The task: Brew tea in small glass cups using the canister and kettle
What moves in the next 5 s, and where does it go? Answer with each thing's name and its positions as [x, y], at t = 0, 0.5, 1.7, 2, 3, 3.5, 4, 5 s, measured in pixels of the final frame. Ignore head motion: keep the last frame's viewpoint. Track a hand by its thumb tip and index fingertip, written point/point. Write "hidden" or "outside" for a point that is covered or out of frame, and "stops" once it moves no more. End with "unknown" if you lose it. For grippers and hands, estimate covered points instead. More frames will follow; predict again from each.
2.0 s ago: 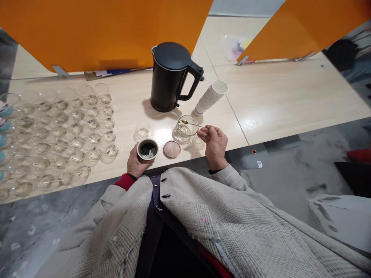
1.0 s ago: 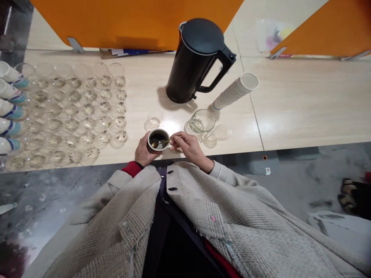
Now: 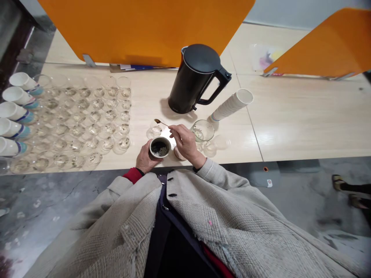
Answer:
small gold spoon: [164, 124] [162, 125] [205, 135] stops
round tea canister: [160, 149] [159, 149] [158, 148] [158, 148] [160, 150] [154, 151] [161, 152] [152, 106]
round wooden lid: [179, 154] [179, 154] [179, 154] [179, 154] [179, 146] [156, 149] [163, 149] [152, 100]
right hand: [172, 131]/[164, 129] [170, 131]/[164, 129] [214, 137]/[214, 135] [227, 141]/[233, 135] [172, 151]/[175, 133] [149, 160]/[150, 140] [157, 160]/[157, 138] [149, 110]/[147, 92]

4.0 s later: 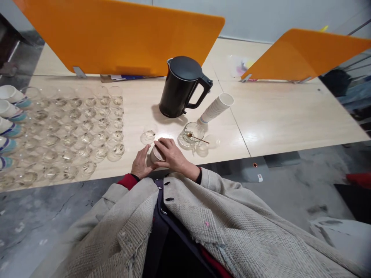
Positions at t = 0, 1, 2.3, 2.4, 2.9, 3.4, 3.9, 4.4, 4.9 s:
round tea canister: [156, 156] [145, 112] stops
round wooden lid: [158, 152] [144, 107] [146, 104] stops
empty clear plastic cup: [208, 145] [208, 145] [208, 145] [208, 145] [208, 145] [208, 145] [208, 145] [210, 144] [224, 141]
left hand: [158, 164]/[149, 145] [157, 163]/[152, 148] [155, 161]/[153, 149] stops
right hand: [153, 163]/[151, 142] [142, 116]/[139, 100] unknown

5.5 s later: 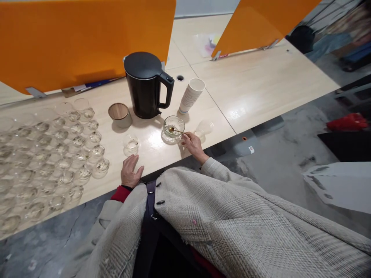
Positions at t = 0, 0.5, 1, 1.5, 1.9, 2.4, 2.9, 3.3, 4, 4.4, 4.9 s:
small gold spoon: [179, 132] [187, 129] stops
black electric kettle: [144, 86] [144, 86] [144, 86] [146, 90] [152, 108] [163, 136] [159, 151] [155, 154] [156, 156] [155, 156] [156, 152]
shallow glass bowl: [173, 128] [184, 125] stops
left hand: [142, 165]/[138, 156] [142, 165]/[139, 156] [143, 165]/[140, 157] [143, 165]/[141, 157] [143, 166]/[141, 157] [145, 168]/[141, 157] [161, 173]/[156, 153] [161, 174]/[158, 153] [160, 172]/[159, 152] [161, 171]/[159, 152] [160, 171]/[157, 150]
right hand: [181, 133]/[181, 136] [189, 130]/[190, 135] [180, 137]/[182, 132] [159, 89]/[158, 95] [162, 113]/[168, 124] [182, 147]/[187, 158] [178, 153]/[194, 158] [168, 147]/[182, 150] [158, 142]/[169, 142] [155, 142]/[166, 141] [163, 142]/[177, 145]

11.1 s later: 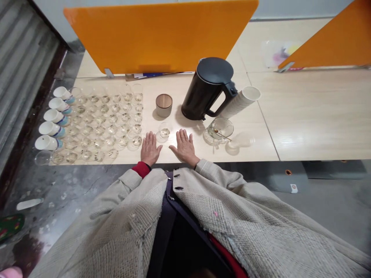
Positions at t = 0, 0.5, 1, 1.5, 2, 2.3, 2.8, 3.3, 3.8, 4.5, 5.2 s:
small gold spoon: [223, 136] [223, 136] [223, 136] [223, 136] [223, 136] [223, 131] [225, 131] [234, 130] [181, 129] [171, 133] [171, 131]

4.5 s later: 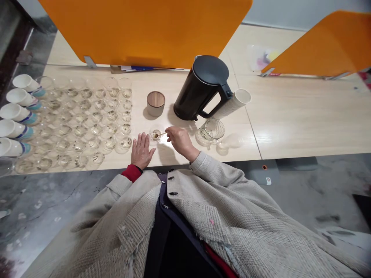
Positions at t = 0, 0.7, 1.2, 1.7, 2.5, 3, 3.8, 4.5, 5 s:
small gold spoon: [163, 134] [163, 133] [178, 130] [222, 133] [216, 137] stops
right hand: [172, 134]/[164, 133] [171, 137]/[163, 135] [193, 130]/[187, 132] [230, 137]/[224, 136] [187, 152]/[189, 140] [161, 143]/[169, 130] [162, 142]/[166, 130] stops

